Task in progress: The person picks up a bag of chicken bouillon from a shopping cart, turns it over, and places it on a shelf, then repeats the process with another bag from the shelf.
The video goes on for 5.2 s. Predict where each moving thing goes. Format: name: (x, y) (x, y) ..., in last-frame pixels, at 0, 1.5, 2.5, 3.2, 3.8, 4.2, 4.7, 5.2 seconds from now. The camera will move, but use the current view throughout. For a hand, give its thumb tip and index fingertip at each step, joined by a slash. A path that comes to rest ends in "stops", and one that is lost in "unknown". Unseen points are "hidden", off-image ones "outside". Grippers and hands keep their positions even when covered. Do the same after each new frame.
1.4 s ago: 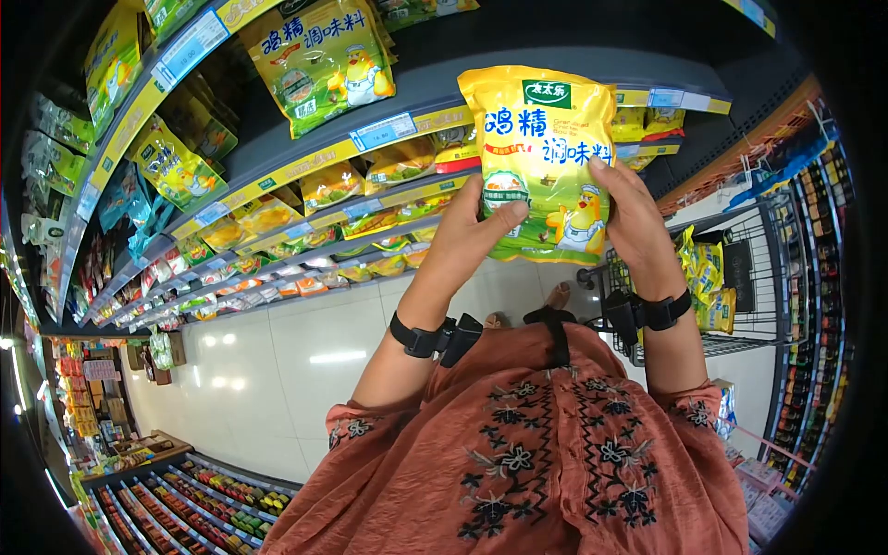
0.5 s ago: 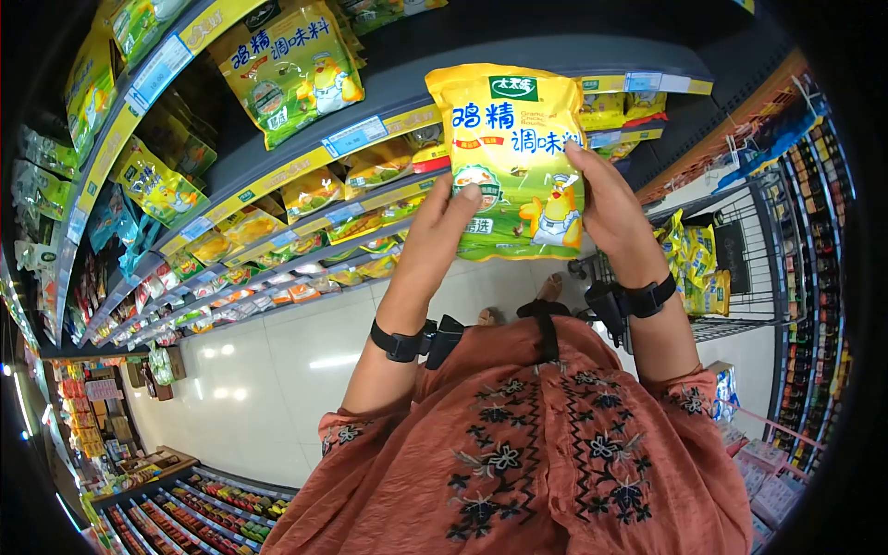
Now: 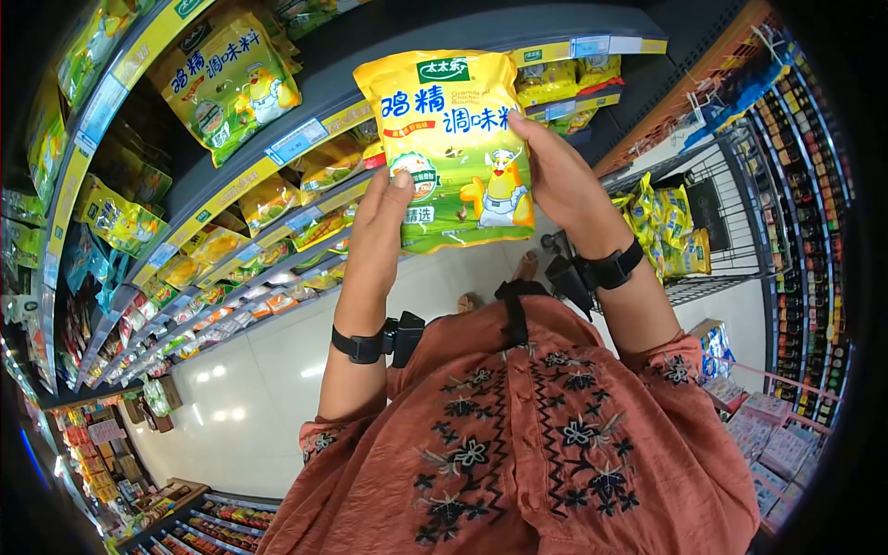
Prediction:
yellow chicken bouillon bag: (451, 150) (470, 143) (400, 136) (403, 132) (400, 133) stops
left hand: (403, 171)/(420, 162) (420, 143)/(443, 134) (422, 125)/(465, 120) (425, 113)/(465, 98) (416, 122)/(460, 121) (410, 120)/(458, 107) (405, 122)/(455, 108) (409, 119)/(465, 97)
right hand: (513, 117)/(477, 119) (527, 106)/(495, 121) (559, 137)/(503, 155) (549, 137)/(508, 157) stops

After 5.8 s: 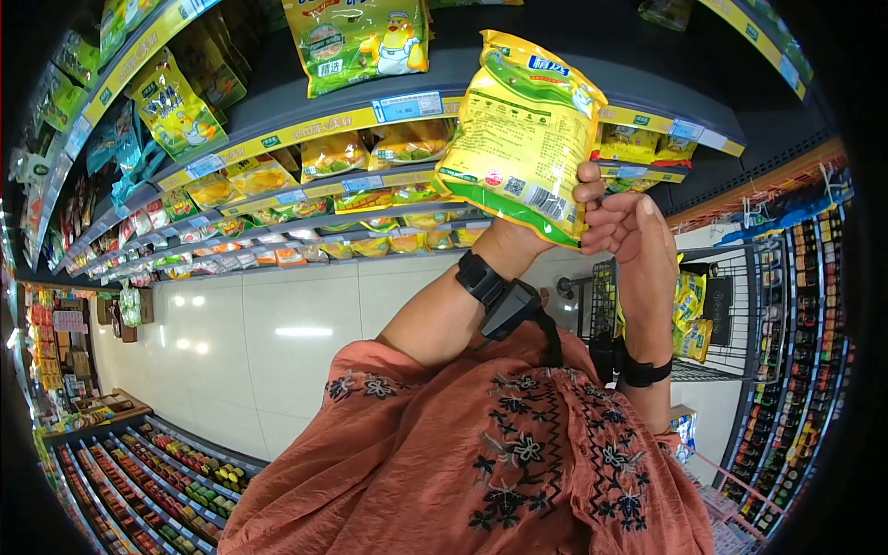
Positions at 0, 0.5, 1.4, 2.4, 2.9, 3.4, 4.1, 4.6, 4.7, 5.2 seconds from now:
yellow chicken bouillon bag: (522, 139) (524, 117) (562, 26) outside outside outside outside stops
left hand: (536, 135)/(585, 148) (540, 130)/(582, 142) outside (484, 30)/(458, 7) (435, 61)/(420, 36) (444, 85)/(427, 60) (549, 278)/(543, 256) (618, 320)/(608, 296) (628, 325)/(618, 301) (652, 341)/(640, 319)
right hand: (648, 199)/(609, 205) (657, 193)/(616, 196) (606, 50)/(584, 41) outside outside outside (607, 248)/(585, 243) (670, 303)/(656, 298) (678, 310)/(665, 305) (690, 326)/(677, 323)

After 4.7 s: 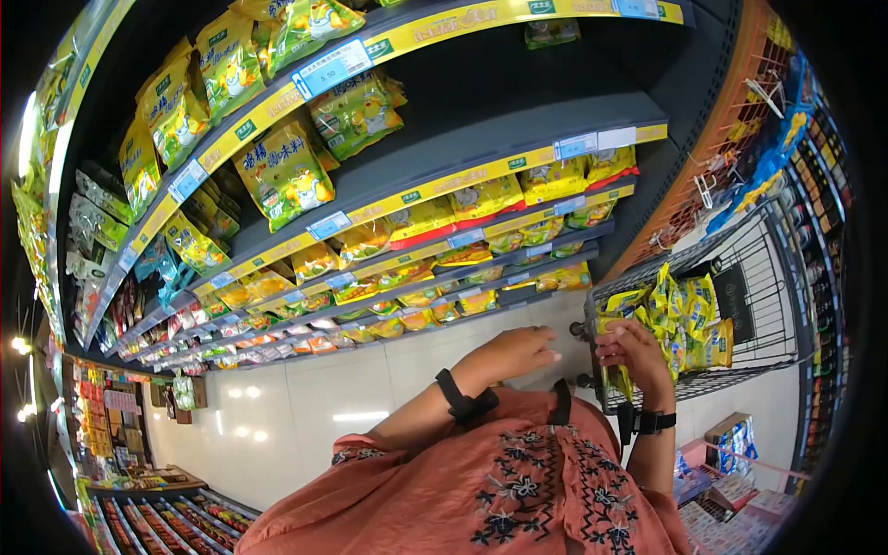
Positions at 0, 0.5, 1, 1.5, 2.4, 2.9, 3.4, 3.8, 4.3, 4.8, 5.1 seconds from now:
yellow chicken bouillon bag: (715, 344) (715, 344) (715, 344) (715, 344) (715, 344) (714, 341) (714, 338) (737, 326) (724, 287) (563, 247) (516, 248)
left hand: (557, 358)/(551, 337) (597, 368)/(587, 348) (615, 370)/(604, 352) (616, 363)/(603, 348) (622, 363)/(612, 351) (624, 350)/(612, 342) (621, 348)/(611, 340) (638, 335)/(633, 322) (685, 330)/(697, 268) (525, 257)/(558, 250) (470, 242)/(508, 238)
right hand: (619, 330)/(607, 329) (656, 341)/(644, 340) (684, 341)/(675, 343) (718, 345)/(709, 345) (732, 345)/(729, 346) (723, 348)/(725, 349) (719, 346)/(721, 345) (745, 328)/(742, 329) (751, 284)/(741, 277) (646, 286)/(634, 275) (577, 288)/(563, 279)

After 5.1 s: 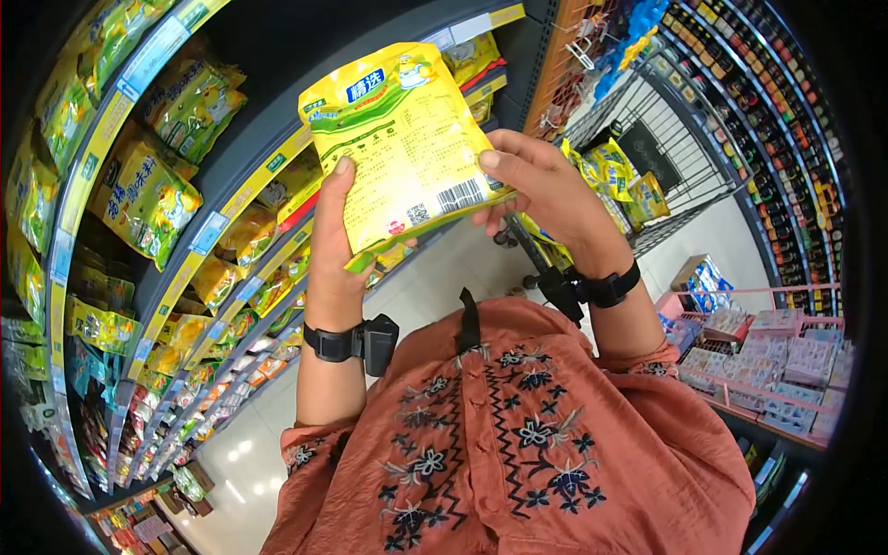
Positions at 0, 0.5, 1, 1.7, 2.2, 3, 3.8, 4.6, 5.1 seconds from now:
yellow chicken bouillon bag: (400, 150) (392, 147) (382, 143) (342, 187) (309, 216) (284, 222) (246, 216) (220, 242) (298, 222)
left hand: (344, 161)/(386, 145) (332, 154)/(371, 140) (337, 159)/(372, 138) (297, 219)/(327, 183) (264, 242)/(299, 206) (248, 251)/(286, 215) (232, 243)/(249, 212) (241, 300)/(219, 261) (229, 275)/(212, 252)
right hand: (485, 156)/(465, 160) (476, 185)/(446, 149) (480, 206)/(448, 147) (455, 230)/(440, 221) (431, 246)/(412, 258) (359, 285)/(353, 293) (350, 249)/(342, 252) (250, 334)/(236, 232) (305, 257)/(291, 227)

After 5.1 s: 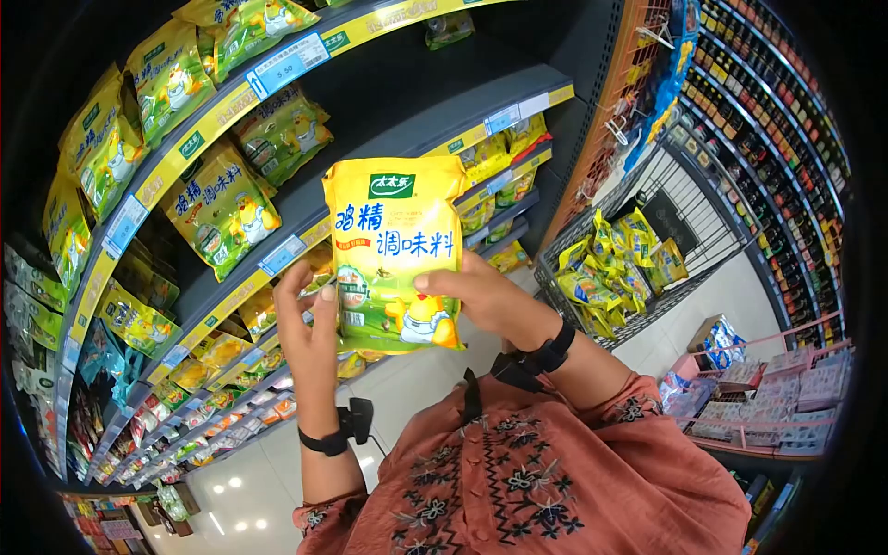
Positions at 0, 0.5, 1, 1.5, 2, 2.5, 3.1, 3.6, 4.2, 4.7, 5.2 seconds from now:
yellow chicken bouillon bag: (397, 254) (387, 251) (371, 202) (335, 130) (298, 129) (285, 142) stops
left hand: (325, 291)/(305, 267) (370, 278)/(363, 255) (334, 246)/(331, 230) (306, 285)/(313, 273) (294, 289)/(301, 277) (307, 287)/(314, 276) (320, 294)/(329, 284) (294, 285)/(297, 276) (442, 324)/(442, 322) (546, 306)/(536, 304) (591, 291)/(582, 291)
right hand: (419, 280)/(396, 256) (422, 265)/(403, 242) (402, 207)/(389, 192) (354, 117)/(347, 110) (307, 115)/(302, 103) (288, 128)/(287, 109) (316, 160)/(319, 117) (316, 162)/(323, 128) (482, 231)/(478, 232) (644, 260)/(638, 261) (676, 250)/(676, 255)

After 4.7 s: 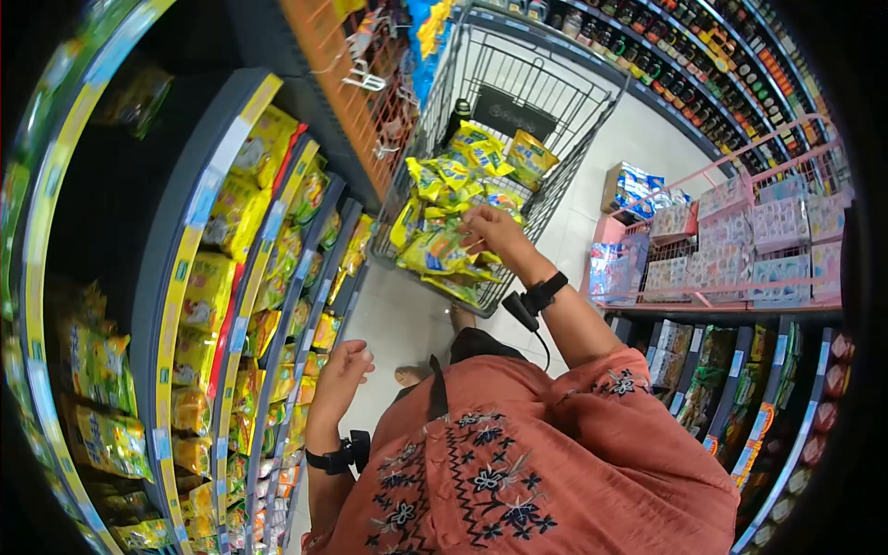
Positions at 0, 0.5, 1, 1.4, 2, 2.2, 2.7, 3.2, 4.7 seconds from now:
yellow chicken bouillon bag: (530, 158) (530, 158) (525, 158) (521, 160) (529, 141) (532, 114) (410, 213) (245, 443) (197, 423)
left hand: (367, 354)/(364, 345) (415, 298)/(410, 295) (421, 279)/(416, 281) (419, 277)/(414, 279) (411, 287)/(408, 286) (408, 288)/(406, 285) (385, 311)/(353, 274) (244, 427)/(222, 376) (213, 454)/(212, 433)
right hand: (468, 220)/(463, 221) (530, 144)/(533, 147) (535, 159)/(537, 159) (534, 157)/(536, 157) (537, 135)/(536, 140) (546, 110)/(541, 117) (444, 173)/(421, 169) (246, 415)/(231, 401) (215, 429)/(200, 397)

